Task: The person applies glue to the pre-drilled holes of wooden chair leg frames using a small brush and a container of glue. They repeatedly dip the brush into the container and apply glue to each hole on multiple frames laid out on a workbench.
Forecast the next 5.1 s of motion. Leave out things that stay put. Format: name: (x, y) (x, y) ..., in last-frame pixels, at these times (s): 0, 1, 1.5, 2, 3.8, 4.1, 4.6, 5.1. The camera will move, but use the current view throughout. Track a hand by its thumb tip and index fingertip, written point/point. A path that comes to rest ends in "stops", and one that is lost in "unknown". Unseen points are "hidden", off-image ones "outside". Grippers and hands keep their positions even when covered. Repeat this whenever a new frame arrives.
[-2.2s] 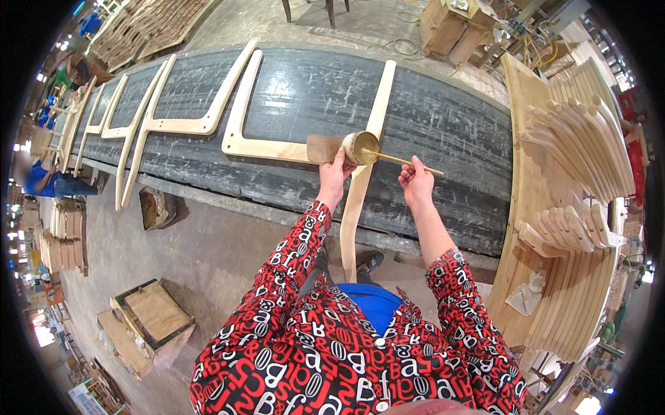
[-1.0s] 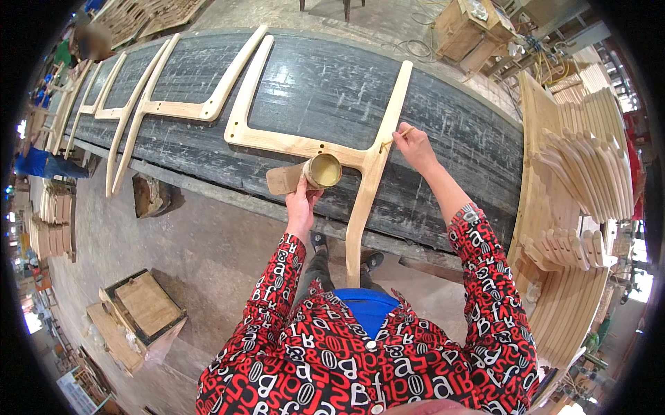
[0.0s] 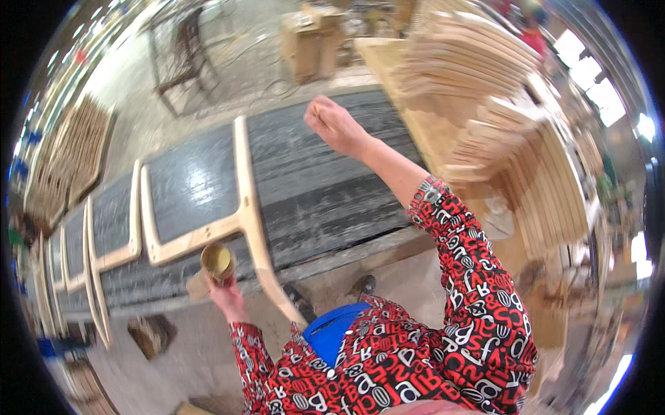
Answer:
round glue container with flat tab: (216, 261) (267, 275) (210, 294) (224, 349) (247, 224) (252, 209) (247, 213) (243, 252)
thin wooden glue brush: hidden hidden (454, 59) (324, 143) (285, 192) (291, 188) (282, 166) (262, 167)
h-shaped wooden chair leg frame: hidden (559, 132) (409, 78) (321, 172) (304, 192) stops
left hand: (213, 272)/(218, 262) (251, 279)/(255, 260) (199, 305)/(199, 288) (213, 358)/(212, 345) (226, 236)/(237, 229) (231, 219)/(242, 214) (231, 222)/(241, 217) (227, 267)/(236, 257)
right hand: (319, 118)/(324, 116) (562, 149)/(572, 143) (433, 100)/(432, 74) (313, 183)/(307, 172) (290, 183)/(288, 184) (292, 174)/(297, 183) (285, 154)/(288, 159) (256, 164)/(266, 165)

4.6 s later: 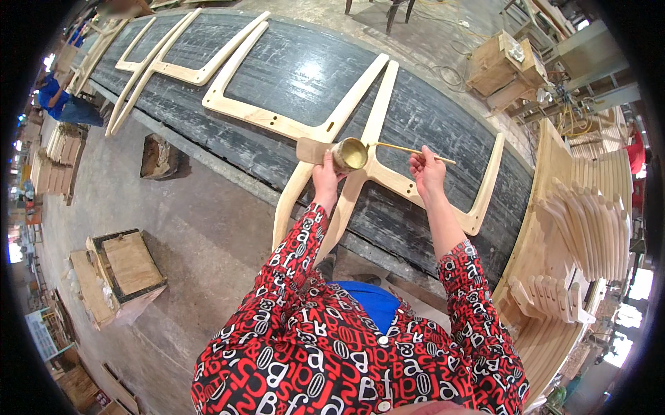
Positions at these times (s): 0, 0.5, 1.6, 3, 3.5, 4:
round glue container with flat tab: (348, 155) (314, 181) (325, 189) (391, 174) (348, 186) (342, 195)
thin wooden glue brush: (414, 151) (400, 137) (375, 137) (431, 188) (423, 176) (413, 169)
left hand: (329, 150)/(338, 152) (289, 180)/(303, 178) (302, 186)/(314, 185) (369, 168)/(377, 168) (328, 185)/(339, 182) (321, 195)/(332, 191)
right hand: (425, 146)/(423, 152) (398, 130)/(403, 139) (376, 138)/(378, 135) (446, 183)/(442, 189) (423, 173)/(429, 177) (410, 166)/(418, 170)

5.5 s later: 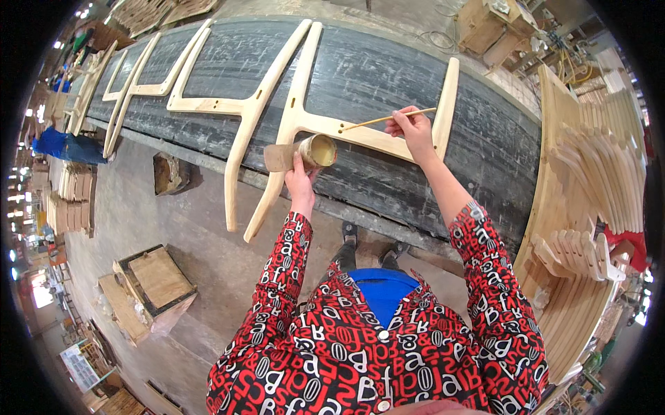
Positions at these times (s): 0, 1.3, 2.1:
round glue container with flat tab: (317, 151) (400, 151) (365, 172)
thin wooden glue brush: (387, 118) (474, 148) (445, 147)
left hand: (295, 153)/(303, 150) (381, 145)/(388, 148) (343, 173)/(352, 170)
right hand: (393, 113)/(393, 116) (477, 141)/(476, 149) (441, 143)/(446, 145)

